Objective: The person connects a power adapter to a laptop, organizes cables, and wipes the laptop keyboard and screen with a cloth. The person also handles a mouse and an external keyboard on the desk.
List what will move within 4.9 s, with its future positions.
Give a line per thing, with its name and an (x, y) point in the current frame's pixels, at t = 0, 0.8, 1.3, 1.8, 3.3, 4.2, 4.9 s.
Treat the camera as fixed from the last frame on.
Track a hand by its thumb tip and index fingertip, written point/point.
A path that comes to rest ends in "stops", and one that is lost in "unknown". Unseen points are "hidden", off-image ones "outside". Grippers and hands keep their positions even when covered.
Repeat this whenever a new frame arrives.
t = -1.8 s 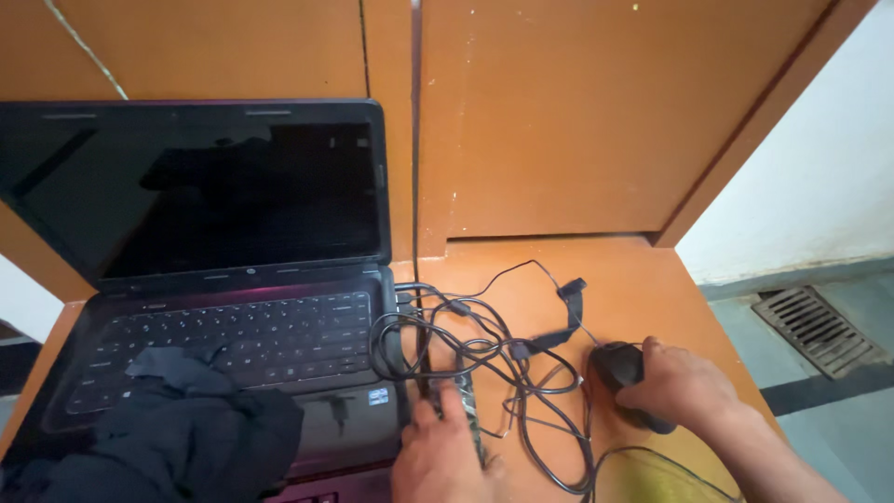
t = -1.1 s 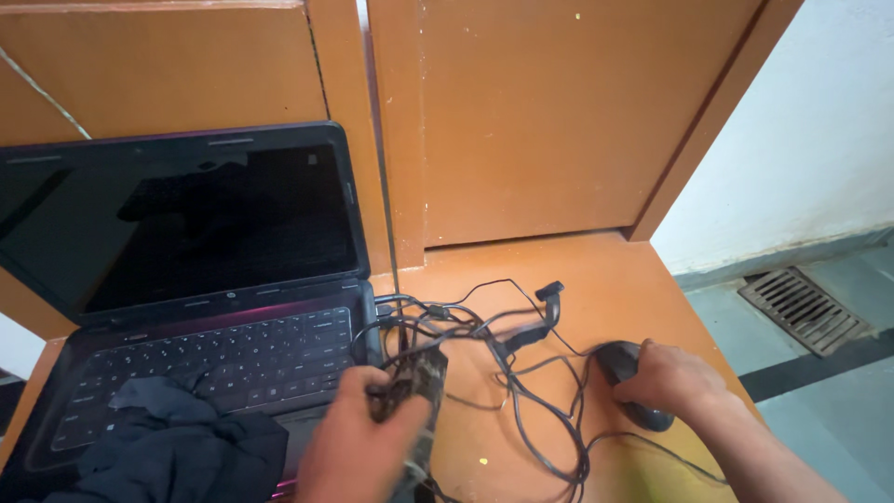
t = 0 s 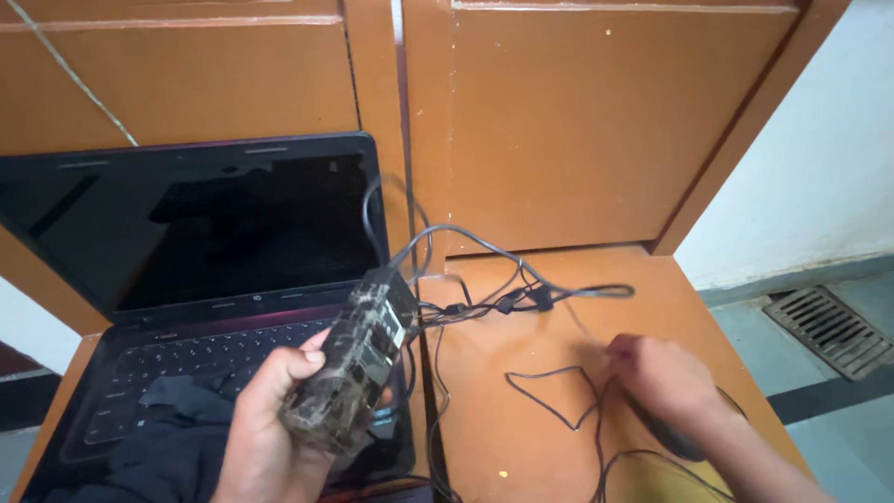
black taped power adapter with cable: (355, 361) (423, 406) (373, 378) (429, 420) (388, 353) (504, 336) (520, 347)
left hand: (313, 357)/(370, 325) (398, 405)/(423, 367) (318, 382)/(391, 327) (393, 435)/(428, 384) (347, 401)/(381, 313) (481, 331)/(505, 308) (480, 353)/(523, 323)
right hand: (612, 359)/(613, 352) (663, 340)/(664, 335) (617, 311)/(619, 259) (626, 392)/(594, 363) (619, 391)/(591, 378) (657, 299)/(642, 297) (675, 273)/(663, 267)

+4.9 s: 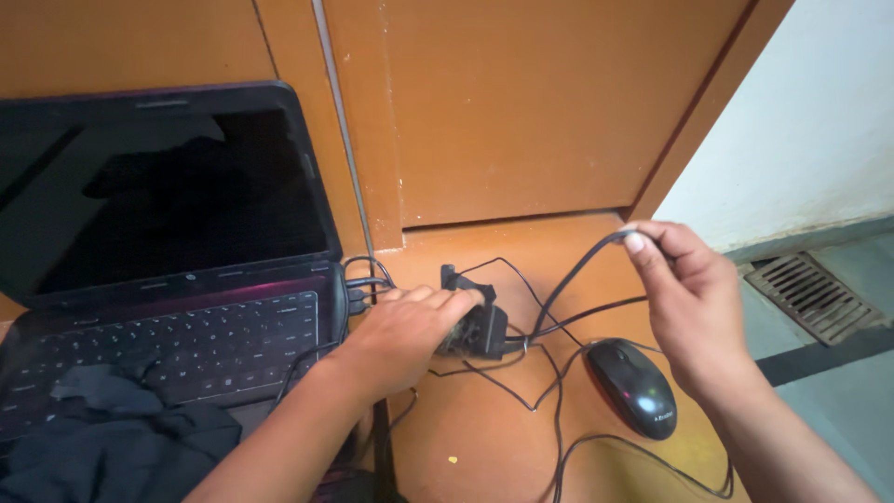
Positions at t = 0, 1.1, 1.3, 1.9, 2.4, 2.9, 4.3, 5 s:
black taped power adapter with cable: (468, 328) (458, 324) (459, 323) (436, 324) (444, 313) (563, 330) (525, 237) (505, 176)
left hand: (425, 336)/(472, 302) (464, 365)/(461, 297) (492, 385)/(472, 303) (486, 374)/(480, 368) (391, 247)/(395, 274) (404, 269)/(403, 291) (563, 203)/(519, 195) (528, 52)/(469, 108)
right hand: (634, 243)/(621, 236) (623, 268)/(622, 267) (623, 272)/(620, 264) (626, 286)/(620, 275) (657, 259)/(643, 245) (770, 205)/(761, 193) (745, 206)/(752, 167) (452, 467)/(478, 454)

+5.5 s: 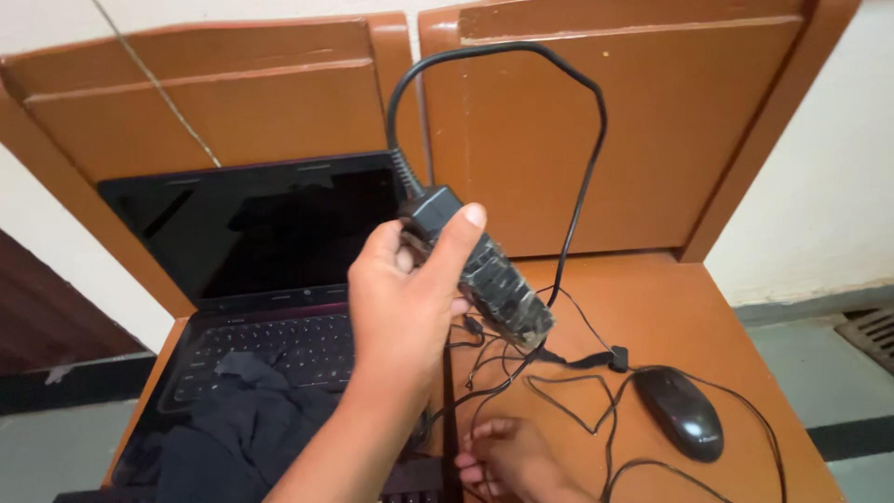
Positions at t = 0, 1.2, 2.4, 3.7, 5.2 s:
black taped power adapter with cable: (482, 272) (409, 340) (468, 313) (589, 339) (436, 329)
left hand: (470, 210)/(457, 228) (424, 310)/(405, 283) (492, 330)/(498, 279) (432, 333)/(448, 326) (433, 366)/(412, 300)
right hand: (475, 444)/(471, 446) (554, 369)/(556, 365) (509, 354)/(507, 300) (615, 301)/(611, 314) (587, 292)/(578, 298)

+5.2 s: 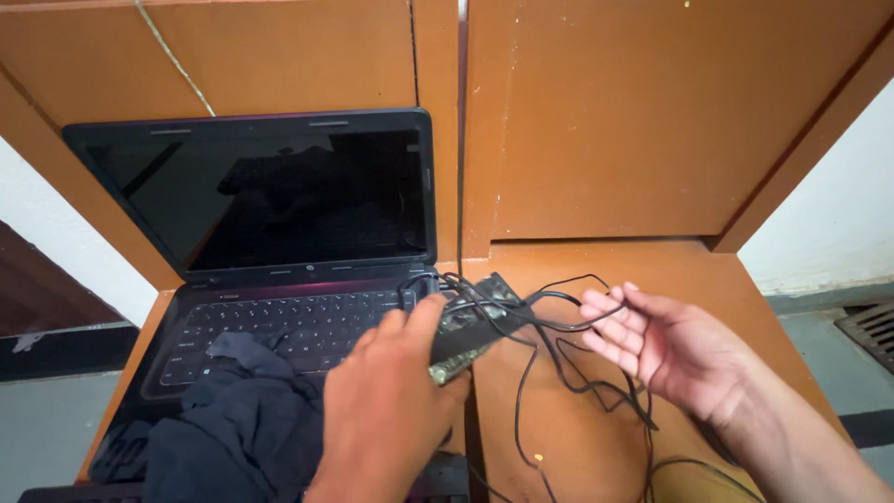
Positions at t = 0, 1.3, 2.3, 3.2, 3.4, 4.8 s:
black taped power adapter with cable: (468, 328) (352, 268) (338, 262) (348, 260) (371, 255) (434, 198)
left hand: (465, 372)/(440, 293) (385, 293)/(361, 265) (378, 298)/(343, 257) (379, 290)/(348, 251) (401, 293)/(377, 254) (468, 239)/(423, 180)
right hand: (633, 287)/(624, 294) (620, 304)/(602, 320) (457, 422)/(492, 342) (528, 430)/(537, 394) (485, 398)/(491, 320) (590, 218)/(565, 253)

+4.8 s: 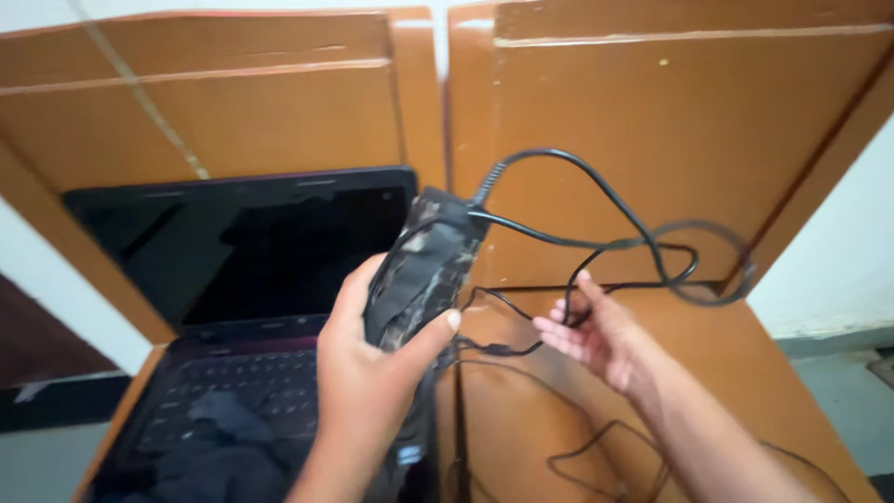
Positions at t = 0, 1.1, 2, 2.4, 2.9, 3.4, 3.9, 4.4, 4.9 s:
black taped power adapter with cable: (423, 272) (707, 245) (644, 295) (642, 305) (641, 308) (631, 309) (632, 309) (621, 304) (610, 297)
left hand: (457, 313)/(412, 253) (715, 282)/(707, 221) (650, 316)/(644, 283) (627, 333)/(617, 303) (633, 297)/(628, 295) (589, 331)/(564, 232) (551, 341)/(561, 332) (534, 328)/(527, 334) (548, 319)/(546, 322)
right hand: (586, 271)/(563, 305) (577, 348)/(576, 377) (665, 315)/(660, 322) (701, 312)/(725, 323) (641, 297)/(636, 285) (737, 280)/(733, 277) (698, 314)/(693, 306) (683, 318)/(679, 312) (675, 311)/(668, 299)

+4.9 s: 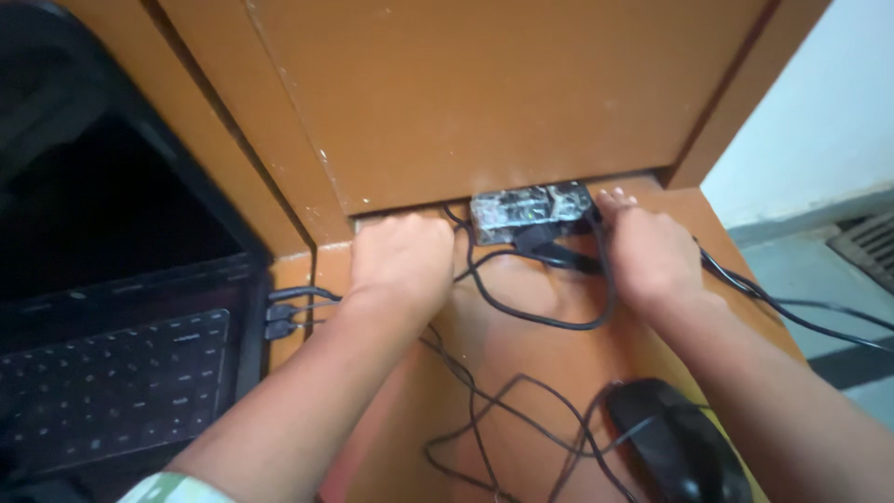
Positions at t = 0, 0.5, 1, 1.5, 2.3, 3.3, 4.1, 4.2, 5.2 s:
black wired mouse: (677, 447) (677, 447) (677, 447) (677, 447) (677, 447) (625, 411) (557, 447) (564, 449) (730, 376)
left hand: (430, 260)/(432, 263) (304, 294)/(311, 275) outside outside (49, 487)/(60, 463) outside/(213, 481) outside outside outside
right hand: (609, 224)/(603, 208) (605, 206)/(596, 156) (473, 307)/(500, 212) (488, 346)/(502, 241) (513, 336)/(532, 236) (614, 447)/(640, 354) (549, 479)/(594, 355) (556, 477)/(595, 355) (724, 416)/(751, 323)

